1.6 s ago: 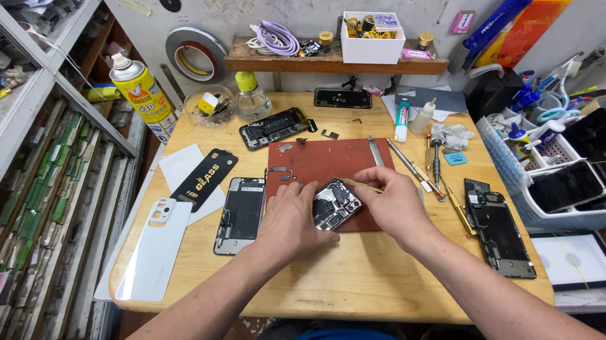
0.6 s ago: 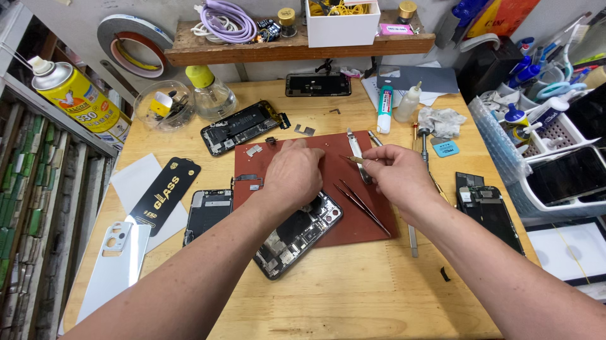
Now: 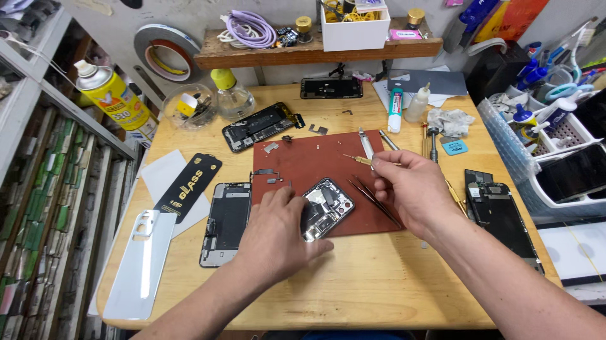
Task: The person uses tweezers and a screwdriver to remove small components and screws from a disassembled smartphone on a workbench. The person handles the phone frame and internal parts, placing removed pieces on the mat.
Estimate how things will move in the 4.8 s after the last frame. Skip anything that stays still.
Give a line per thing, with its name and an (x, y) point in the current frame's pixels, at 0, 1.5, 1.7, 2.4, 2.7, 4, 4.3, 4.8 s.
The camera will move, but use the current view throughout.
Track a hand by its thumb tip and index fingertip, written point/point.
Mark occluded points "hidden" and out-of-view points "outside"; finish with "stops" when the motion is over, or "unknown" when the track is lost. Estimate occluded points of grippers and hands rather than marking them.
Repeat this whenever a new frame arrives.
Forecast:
opened smartphone frame with exposed internals: (312, 217) (301, 211) (301, 212) (300, 213) (297, 215) (303, 213) stops
gold precision screwdriver with purple cap: (369, 162) (323, 195) (323, 196) (317, 198) hidden (317, 200) stops
left hand: (322, 244)/(298, 205) (307, 233)/(295, 230) (307, 233)/(295, 230) (308, 232)/(296, 227) (309, 230)/(295, 229) (310, 235)/(299, 225) (310, 236)/(298, 224) (311, 236)/(297, 220)
right hand: (375, 161)/(372, 161) (324, 195)/(329, 191) (323, 195)/(328, 191) (319, 199)/(326, 194) (305, 199)/(320, 200) (321, 197)/(328, 197) stops

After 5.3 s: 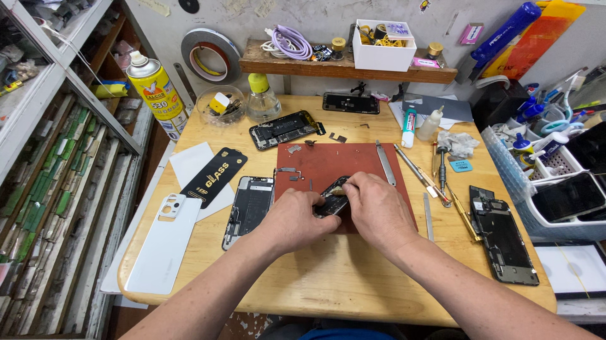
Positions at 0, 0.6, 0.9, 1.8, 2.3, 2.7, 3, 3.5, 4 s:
right hand: (347, 186)/(353, 190) (342, 187)/(351, 191) (347, 185)/(353, 191) (346, 185)/(353, 192) (338, 191)/(350, 195) (339, 196)/(342, 190) (341, 189)/(347, 183) stops

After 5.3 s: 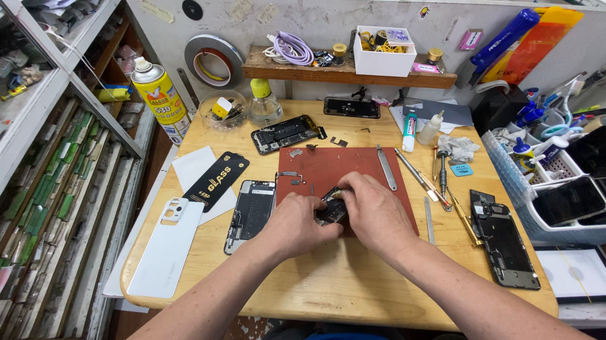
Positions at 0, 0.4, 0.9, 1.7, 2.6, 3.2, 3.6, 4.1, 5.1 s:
gold precision screwdriver with purple cap: (341, 193) (351, 193) (371, 194) (379, 186) (416, 178) (392, 196) (414, 197) (424, 193) (388, 177)
black tweezers: hidden hidden hidden (388, 197) (388, 197) (391, 194) (411, 194) (419, 193) hidden
left hand: (336, 230)/(322, 219) (339, 241)/(322, 214) (341, 250)/(325, 214) (341, 184)/(340, 184) (342, 156)/(348, 154) (331, 196)/(330, 196) (335, 190)/(329, 193) (332, 183)/(331, 187) (332, 172)/(336, 153)
right hand: (344, 193)/(347, 187) (352, 197)/(348, 187) (370, 196)/(369, 185) (390, 186)/(388, 178) (429, 158)/(421, 166) (387, 203)/(396, 201) (408, 204)/(417, 200) (414, 199)/(423, 201) (375, 182)/(375, 184)

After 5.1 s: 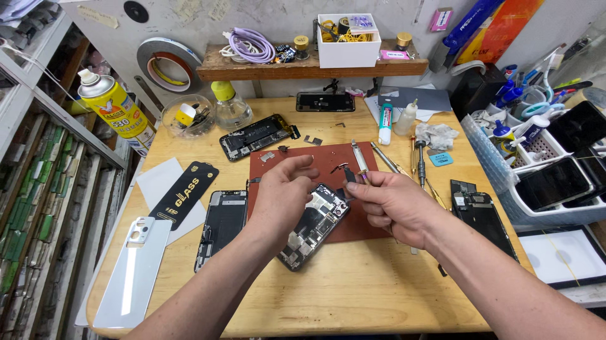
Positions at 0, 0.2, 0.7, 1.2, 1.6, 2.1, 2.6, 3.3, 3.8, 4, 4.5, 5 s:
gold precision screwdriver with purple cap: (365, 180) (376, 174) (374, 147) (361, 139) (363, 143) (393, 153) (400, 164) (376, 181) (371, 189) (372, 189) (370, 189) (341, 189)
black flex cable with thin tail: (347, 177) (353, 178) (355, 156) (343, 150) stops
black flex cable with metal plates: (255, 180) (255, 180) (255, 180) (255, 180) (262, 180) (263, 182) (263, 181) (301, 194) (315, 202) (312, 203) (313, 200) (321, 193)
left hand: (305, 180)/(310, 158) (289, 180)/(289, 163) (251, 179)/(255, 172) (248, 180)/(251, 174) (246, 185)/(248, 175) (252, 185)/(248, 178) (256, 186)/(249, 187) (298, 203)/(293, 201) (311, 210)/(308, 210) (306, 211)/(306, 208) (308, 208)/(306, 204) (312, 199)/(317, 195)
right hand: (352, 187)/(352, 189) (358, 183)/(359, 179) (363, 152)/(367, 158) (350, 151)/(353, 149) (351, 152)/(360, 148) (380, 157)/(382, 161) (385, 168)/(386, 173) (364, 185)/(363, 190) (360, 193)/(358, 197) (360, 194)/(360, 198) (359, 195)/(358, 200) (329, 200)/(329, 197)

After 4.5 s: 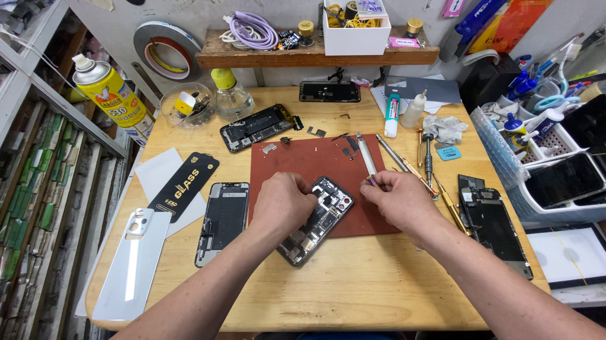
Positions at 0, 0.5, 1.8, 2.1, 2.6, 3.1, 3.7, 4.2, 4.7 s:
opened smartphone frame with exposed internals: (310, 221) (310, 221) (310, 221) (310, 221) (310, 221) (312, 220) (323, 214) (323, 212) (314, 208)
gold precision screwdriver with purple cap: (374, 182) (344, 181) (352, 183) (351, 185) (376, 182) (401, 196) (376, 182) (378, 183) (363, 219)
black flex cable with metal plates: (315, 193) (323, 185) (328, 181) (328, 183) (353, 177) (385, 196) hidden hidden (376, 195)
left hand: (310, 200)/(308, 197) (314, 192)/(319, 188) (320, 183)/(317, 181) (319, 183)/(316, 181) (302, 193)/(296, 180) (332, 238)/(300, 200) (309, 229)/(323, 188) (329, 240)/(324, 190) (320, 233)/(302, 186)
right hand: (362, 187)/(362, 193) (331, 192)/(332, 190) (335, 194)/(337, 190) (335, 196)/(338, 193) (360, 192)/(363, 188) (384, 204)/(387, 204) (358, 189)/(353, 183) (358, 191)/(353, 184) (352, 229)/(356, 223)

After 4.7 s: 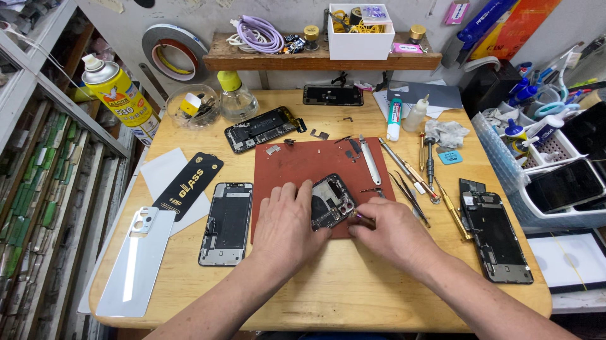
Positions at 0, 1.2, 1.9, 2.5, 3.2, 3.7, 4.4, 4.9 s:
opened smartphone frame with exposed internals: (317, 209) (314, 215) stops
gold precision screwdriver with purple cap: (365, 220) (390, 174) (394, 183) (391, 176) (330, 179) (346, 173) (339, 189) (339, 186)
black flex cable with metal plates: (378, 193) (378, 193) (382, 200) (372, 193) (319, 186) hidden hidden hidden
left hand: (323, 233)/(305, 186) (321, 232)/(302, 198) (324, 236)/(304, 197) (299, 198)/(290, 175) (307, 195)/(307, 185) (308, 192)/(307, 191) (307, 194)/(311, 180) (318, 194)/(312, 187)
right hand: (354, 230)/(358, 224) (378, 183)/(376, 176) (383, 192)/(389, 187) (377, 185)/(380, 184) (329, 188)/(328, 181) (339, 184)/(343, 177) (335, 200)/(339, 198) (334, 199)/(339, 195)

